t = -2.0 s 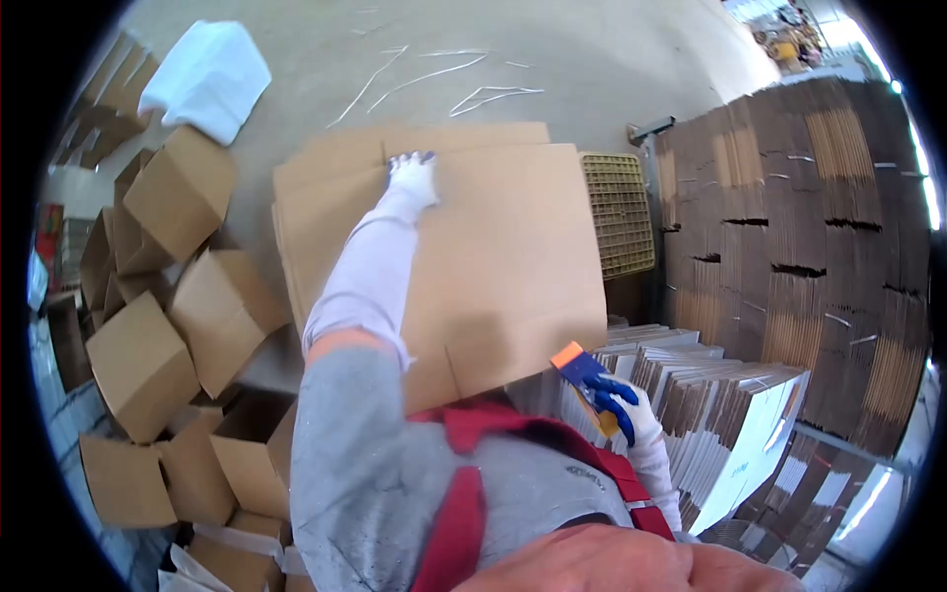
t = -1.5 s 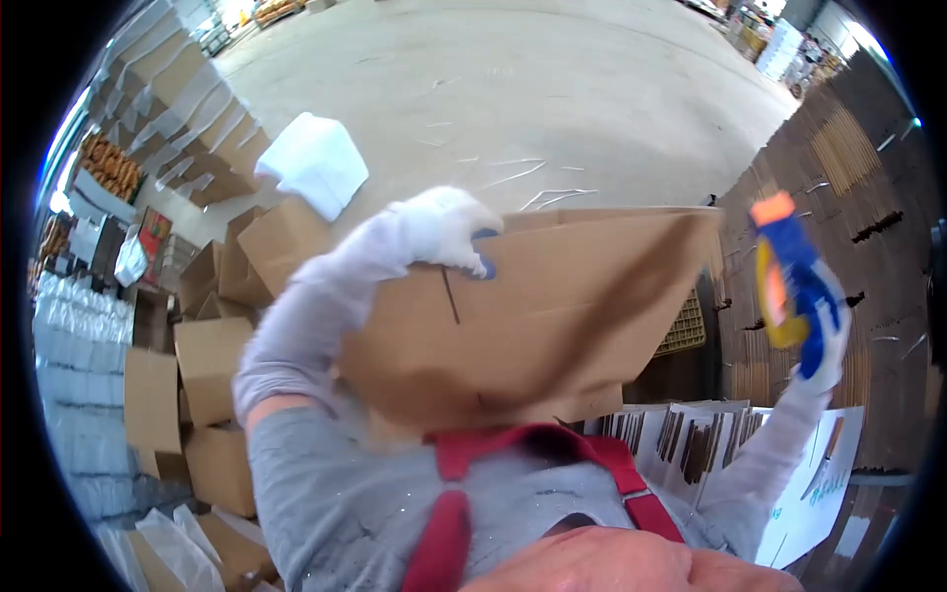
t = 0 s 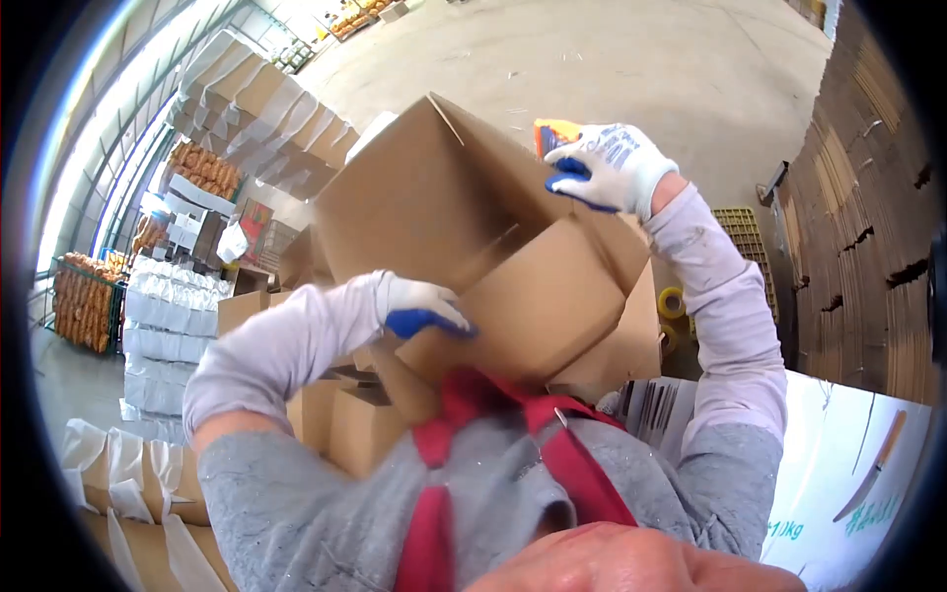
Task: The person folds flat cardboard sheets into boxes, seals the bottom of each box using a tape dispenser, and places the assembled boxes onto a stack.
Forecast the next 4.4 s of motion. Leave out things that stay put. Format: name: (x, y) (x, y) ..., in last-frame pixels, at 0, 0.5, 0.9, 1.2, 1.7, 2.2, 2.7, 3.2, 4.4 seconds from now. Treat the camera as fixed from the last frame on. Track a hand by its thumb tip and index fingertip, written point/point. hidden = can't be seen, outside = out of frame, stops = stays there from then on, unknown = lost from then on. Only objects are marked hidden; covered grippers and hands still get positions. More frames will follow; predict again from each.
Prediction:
blue and orange tape dispenser: (562, 145) (569, 137) (534, 192) (505, 188) (463, 209) (462, 212) (433, 201) (612, 340) (445, 304)
brown cardboard box: (473, 252) (459, 244) (448, 263) (482, 264) (476, 256) (441, 249) (519, 264) (528, 271) (336, 296)
left hand: (454, 347)/(461, 336) (416, 166)/(402, 154) (364, 170)/(356, 152) (446, 148)/(420, 134) (414, 150)/(417, 143) (427, 185)/(443, 192) (423, 215)/(422, 217) (439, 154)/(429, 158) (220, 298)/(214, 294)
right hand: (559, 186)/(561, 166) (551, 184)/(558, 167) (516, 254)/(506, 244) (517, 229)/(499, 211) (497, 227)/(485, 214) (497, 232)/(485, 220) (450, 200)/(443, 191) (656, 384)/(643, 365) (443, 304)/(437, 297)

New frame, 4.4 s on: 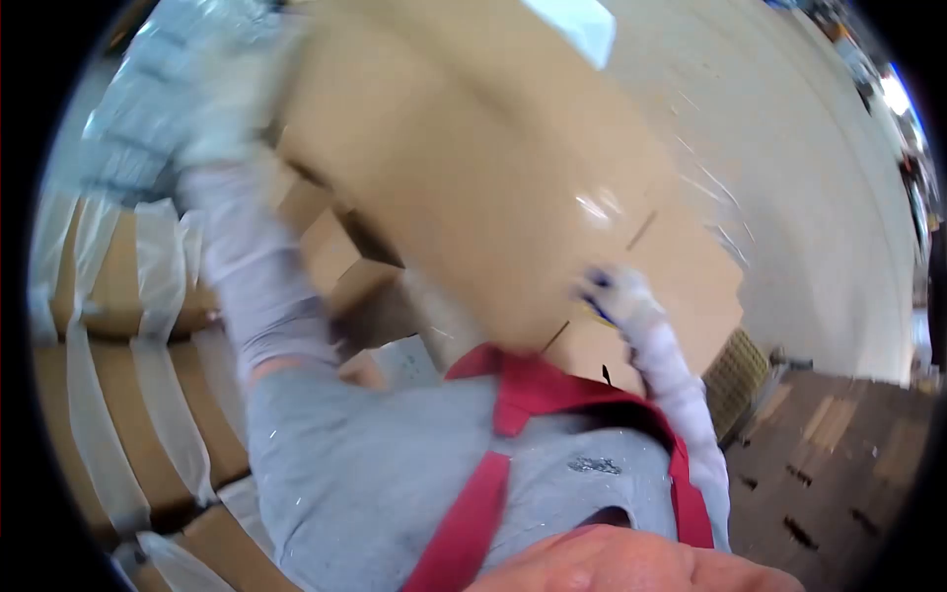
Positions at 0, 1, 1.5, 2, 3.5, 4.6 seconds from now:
blue and orange tape dispenser: (595, 293) (726, 457) (813, 318) (807, 299) (808, 335) (749, 340)
brown cardboard box: (473, 163) (261, 82) stops
brown cardboard box: (673, 296) (677, 294) (772, 382) (760, 411) (741, 355) (650, 296)
left hand: (313, 45)/(300, 29) (681, 249)/(691, 229) (706, 292)/(726, 288) (703, 420)/(746, 393) (671, 400)/(652, 379) (659, 153)/(649, 121)
right hand: (595, 292)/(591, 276) (729, 477)/(733, 465) (808, 334)/(812, 316) (743, 271)/(748, 258) (787, 358)/(787, 345) (701, 357)/(711, 345)

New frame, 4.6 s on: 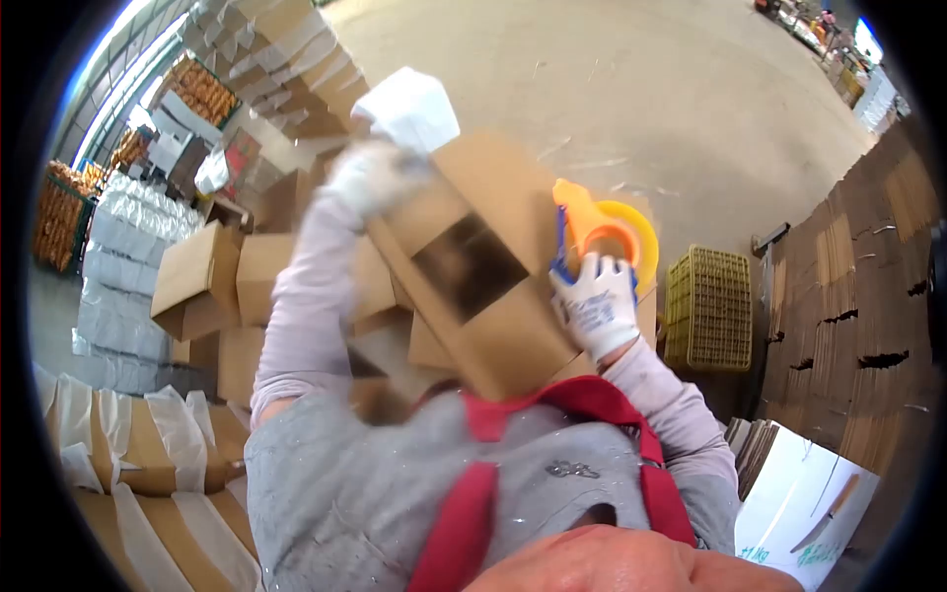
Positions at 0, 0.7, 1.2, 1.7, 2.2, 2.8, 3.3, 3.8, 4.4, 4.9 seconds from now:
blue and orange tape dispenser: (604, 237) (507, 216) (530, 217) (495, 189) (485, 186) (617, 375) (609, 378) (374, 318) (567, 415) (736, 325)
brown cardboard box: (481, 266) (526, 272) (484, 245) (484, 245) (505, 259) (530, 262) (528, 275) (271, 273) (311, 248) (311, 248)
brown cardboard box: hidden hidden hidden hidden hidden hidden hidden (465, 244) (548, 286) (541, 257)
left hand: (419, 173)/(411, 157) (497, 128)/(476, 127) (478, 171)/(486, 202) (444, 123)/(437, 134) (473, 133)/(465, 135) (606, 312)/(626, 268) (451, 160)/(437, 155) (169, 232)/(164, 225) (544, 230)/(542, 201) (528, 207)/(538, 181)
right hand: (570, 282)/(570, 266) (544, 244)/(537, 219) (563, 262)/(559, 242) (521, 206)/(512, 191) (509, 205)/(502, 184) (631, 411)/(626, 395) (615, 375)/(612, 371) (404, 321)/(394, 319) (575, 444)/(573, 434) (759, 355)/(747, 333)

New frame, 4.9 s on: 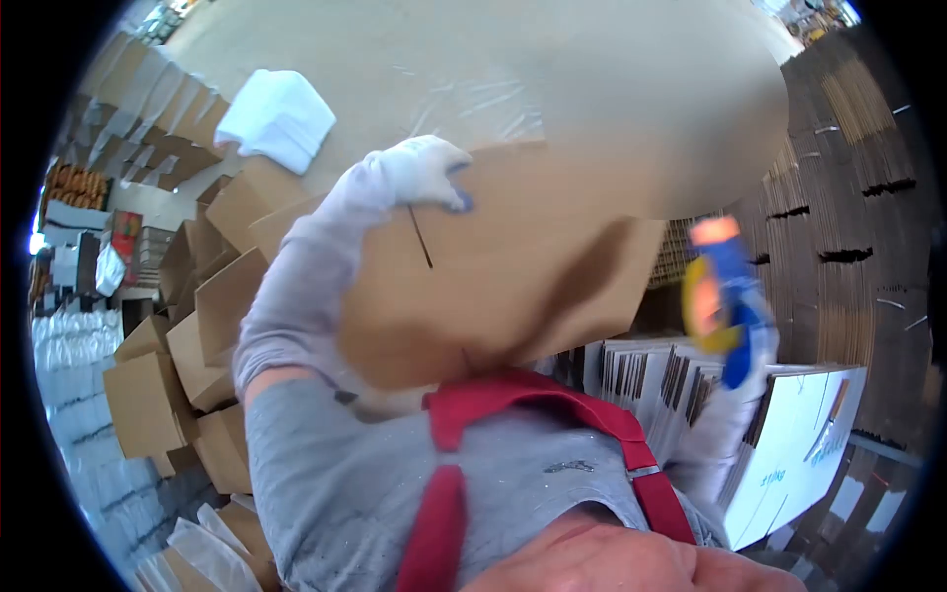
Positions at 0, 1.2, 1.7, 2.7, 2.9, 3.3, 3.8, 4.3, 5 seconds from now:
blue and orange tape dispenser: (721, 293) (663, 175) (655, 174) (571, 233) (556, 246) (448, 261) (459, 261) (424, 255) (618, 382)
brown cardboard box: (488, 259) (472, 286) (481, 298) (450, 295) (445, 271) (437, 285) (411, 295) (470, 264) (469, 273)
left hand: (460, 211)/(460, 171) (461, 425)/(478, 328) (481, 376)/(449, 361) (329, 147)/(306, 115) (406, 135)/(368, 107) (341, 140)/(338, 124) (374, 213)/(405, 219) (344, 179)/(341, 183) (525, 249)/(523, 198)
right hand: (750, 324)/(733, 298) (652, 236)/(646, 204) (648, 234)/(637, 198) (544, 301)/(528, 282) (577, 303)/(559, 274) (513, 311)/(494, 286) (527, 311)/(508, 296) (469, 279)/(444, 254) (639, 419)/(630, 401)

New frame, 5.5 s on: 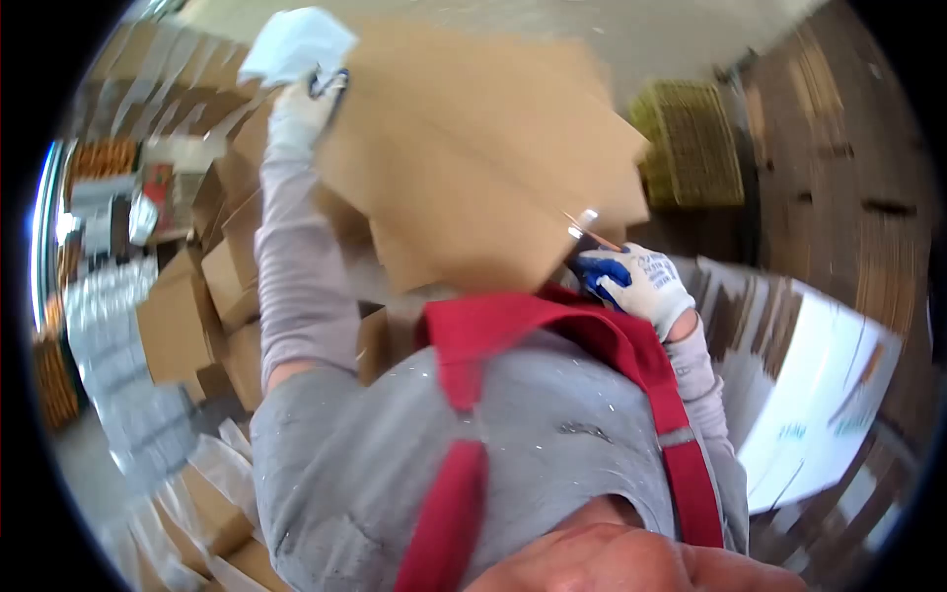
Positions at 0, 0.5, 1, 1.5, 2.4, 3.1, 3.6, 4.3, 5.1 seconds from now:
blue and orange tape dispenser: (595, 263) (327, 217) (551, 262) (642, 253) (420, 47) (585, 27) (569, 29) (575, 17) (583, 19)
brown cardboard box: (473, 163) (200, 236) (178, 192) stops
brown cardboard box: hidden (365, 197) (473, 158) (485, 146) (439, 172) (426, 158) (425, 159) (432, 149) (421, 147)
left hand: (362, 84)/(343, 77) (103, 237)/(89, 250) (454, 101)/(445, 72) (447, 85)/(442, 65) (457, 237)/(467, 203) (431, 267)/(448, 195) (482, 318)/(497, 283) (457, 365)/(469, 308) (363, 76)/(340, 57)
right hand: (599, 274)/(592, 259) (363, 223)/(355, 214) (557, 274)/(553, 262) (658, 265)/(656, 249) (403, 80)/(424, 56) (562, 85)/(565, 62) (565, 79)/(564, 56) (565, 61)/(568, 42) (548, 71)/(553, 44)

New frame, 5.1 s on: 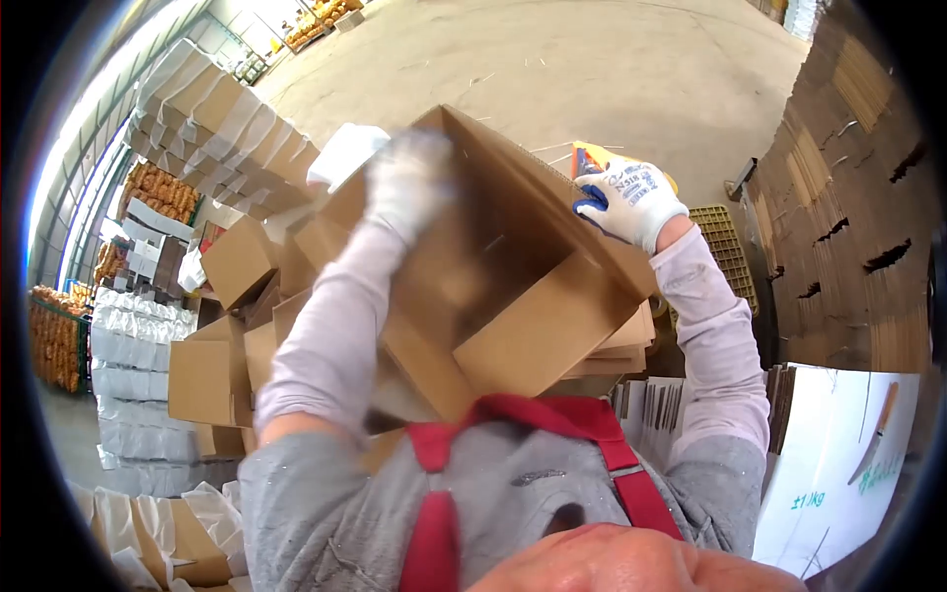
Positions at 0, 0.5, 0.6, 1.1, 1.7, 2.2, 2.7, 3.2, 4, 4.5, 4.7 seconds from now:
blue and orange tape dispenser: (604, 169) (566, 214) (565, 206) (468, 251) (484, 233) (494, 235) (459, 229) (615, 348) (613, 363) (407, 337) (367, 365)
brown cardboard box: (488, 266) (471, 281) (477, 276) (501, 283) (489, 273) (453, 262) (506, 278) (520, 294) (506, 283) (266, 354) (202, 335)
left hand: (445, 204)/(427, 185) (390, 200)/(378, 187) (398, 160)/(378, 141) (454, 164)/(438, 169) (426, 165)/(419, 164) (438, 203)/(459, 215) (421, 228)/(419, 227) (434, 179)/(418, 182) (425, 193)/(414, 186) (184, 352)/(173, 349) (193, 324)/(177, 313)
right hand: (581, 210)/(584, 189) (537, 272)/(527, 252) (544, 258)/(534, 238) (516, 255)/(507, 225) (517, 262)/(506, 245) (538, 265)/(527, 249) (484, 231)/(473, 220) (657, 395)/(645, 378) (615, 368)/(611, 359) (417, 343)/(411, 335) (388, 373)/(375, 372)

